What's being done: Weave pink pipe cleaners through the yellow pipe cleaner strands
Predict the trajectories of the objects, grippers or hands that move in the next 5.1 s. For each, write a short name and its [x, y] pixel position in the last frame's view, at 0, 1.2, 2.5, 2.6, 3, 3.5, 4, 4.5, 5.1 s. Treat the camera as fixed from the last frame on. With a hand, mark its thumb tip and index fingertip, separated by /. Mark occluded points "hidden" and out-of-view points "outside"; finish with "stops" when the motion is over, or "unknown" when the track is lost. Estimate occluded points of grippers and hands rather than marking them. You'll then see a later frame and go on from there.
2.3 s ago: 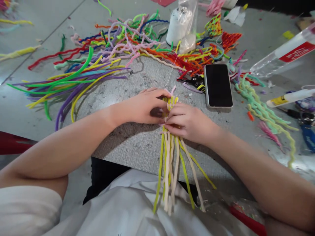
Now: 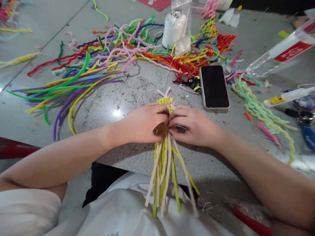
left hand: [162, 131]/[163, 130] [158, 128]/[160, 124] [155, 130]/[159, 124] [156, 131]/[159, 124] [156, 129]/[159, 125] [155, 129]/[160, 124] [166, 133]/[163, 122] [169, 130]/[166, 121] [168, 132]/[168, 121]
right hand: [168, 130]/[169, 132] [162, 129]/[167, 136] [160, 129]/[162, 133] [161, 129]/[162, 133] [159, 134]/[161, 133] [167, 131]/[166, 132] [176, 134]/[177, 134] [174, 132]/[175, 136] [173, 132]/[172, 134]

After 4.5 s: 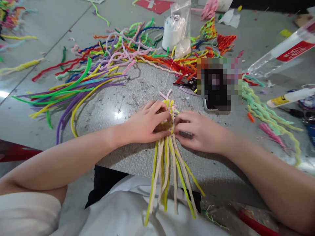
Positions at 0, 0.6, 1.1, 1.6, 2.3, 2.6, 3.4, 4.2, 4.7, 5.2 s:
left hand: [169, 132]/[167, 124] [169, 134]/[169, 123] [167, 131]/[172, 126] [166, 131]/[172, 132] [168, 131]/[172, 133] [167, 132]/[170, 133] [168, 132]/[171, 132] [154, 133]/[154, 132] [155, 130]/[155, 133] [157, 127]/[157, 128]
right hand: [175, 134]/[176, 139] [174, 134]/[172, 136] [175, 150]/[186, 156] [180, 149]/[184, 157] [178, 149]/[187, 155] [175, 136]/[182, 141] [178, 135]/[182, 137] [176, 131]/[173, 134] [174, 129]/[172, 134] [176, 125]/[177, 127]

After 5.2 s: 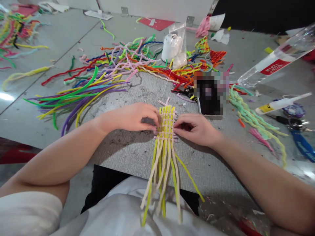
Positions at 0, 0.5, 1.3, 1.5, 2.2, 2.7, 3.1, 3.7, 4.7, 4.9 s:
left hand: [156, 129]/[156, 130] [154, 125]/[155, 127] [163, 130]/[161, 129] [164, 130]/[163, 129] [163, 129]/[163, 129] [161, 119]/[162, 116] [159, 118]/[161, 117] [165, 124]/[164, 117] [168, 113]/[165, 111] [168, 113]/[165, 110]
right hand: [173, 129]/[175, 131] [176, 126]/[176, 130] [170, 129]/[172, 131] [169, 129]/[170, 130] [170, 128]/[169, 131] [172, 121]/[169, 120] [177, 115]/[175, 117] [176, 119]/[175, 120] [171, 117]/[178, 114] [171, 117]/[178, 114]

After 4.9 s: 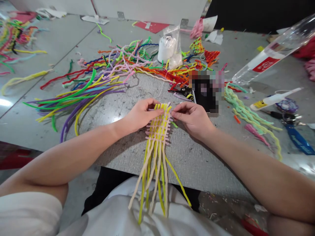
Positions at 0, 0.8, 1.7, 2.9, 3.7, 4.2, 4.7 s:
woven yellow and pink pipe cleaner piece: [157, 138] [160, 138] [164, 117] [164, 128] [161, 151] [168, 123] [166, 114]
left hand: [165, 112]/[162, 109] [163, 111]/[155, 115] [162, 119]/[163, 109] [165, 123]/[166, 114] [164, 141]/[163, 140] [164, 116]/[156, 102] [166, 124]/[168, 115]
right hand: [168, 115]/[175, 112] [168, 112]/[173, 114] [166, 125]/[167, 116] [168, 121]/[167, 115] [175, 141]/[170, 142] [182, 114]/[187, 93] [166, 117]/[167, 116]

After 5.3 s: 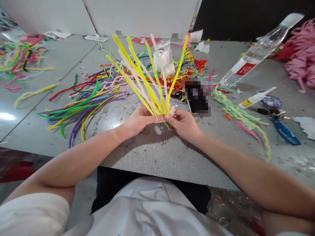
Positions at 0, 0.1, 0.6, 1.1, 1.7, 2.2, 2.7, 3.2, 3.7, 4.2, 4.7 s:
woven yellow and pink pipe cleaner piece: [158, 110] [159, 112] [160, 114] [158, 110] [160, 113] [160, 114] [160, 118] [163, 127] [159, 133] [158, 135] [158, 137]
left hand: [165, 119]/[166, 111] [166, 122]/[167, 114] [163, 122]/[163, 118] [163, 118]/[163, 111] [161, 119]/[160, 110] [162, 122]/[160, 113] [160, 124]/[157, 118] [160, 132]/[162, 132] [166, 131]/[166, 128] [167, 138]/[171, 132] [164, 140]/[169, 134]
right hand: [162, 116]/[170, 122] [161, 117]/[168, 123] [161, 127]/[169, 130] [163, 116]/[166, 110] [162, 122]/[166, 117] [163, 121]/[166, 119] unknown

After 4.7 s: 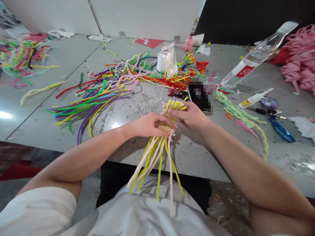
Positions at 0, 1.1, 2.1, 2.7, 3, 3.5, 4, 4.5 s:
woven yellow and pink pipe cleaner piece: [164, 133] [156, 134] [159, 134] [164, 140] [164, 141] [163, 140] [155, 126] [153, 125]
left hand: [170, 136]/[175, 131] [167, 132]/[171, 129] [167, 121]/[165, 117] [166, 122]/[165, 118] [166, 122]/[164, 119] [163, 121]/[162, 119] [151, 108]/[150, 106] [149, 115]/[148, 109]
right hand: [166, 111]/[166, 110] [167, 119]/[165, 115] [165, 117]/[168, 114] [162, 115]/[163, 116] [164, 119]/[163, 118] [164, 119]/[162, 115] [176, 115]/[172, 110] [158, 126]/[155, 115]

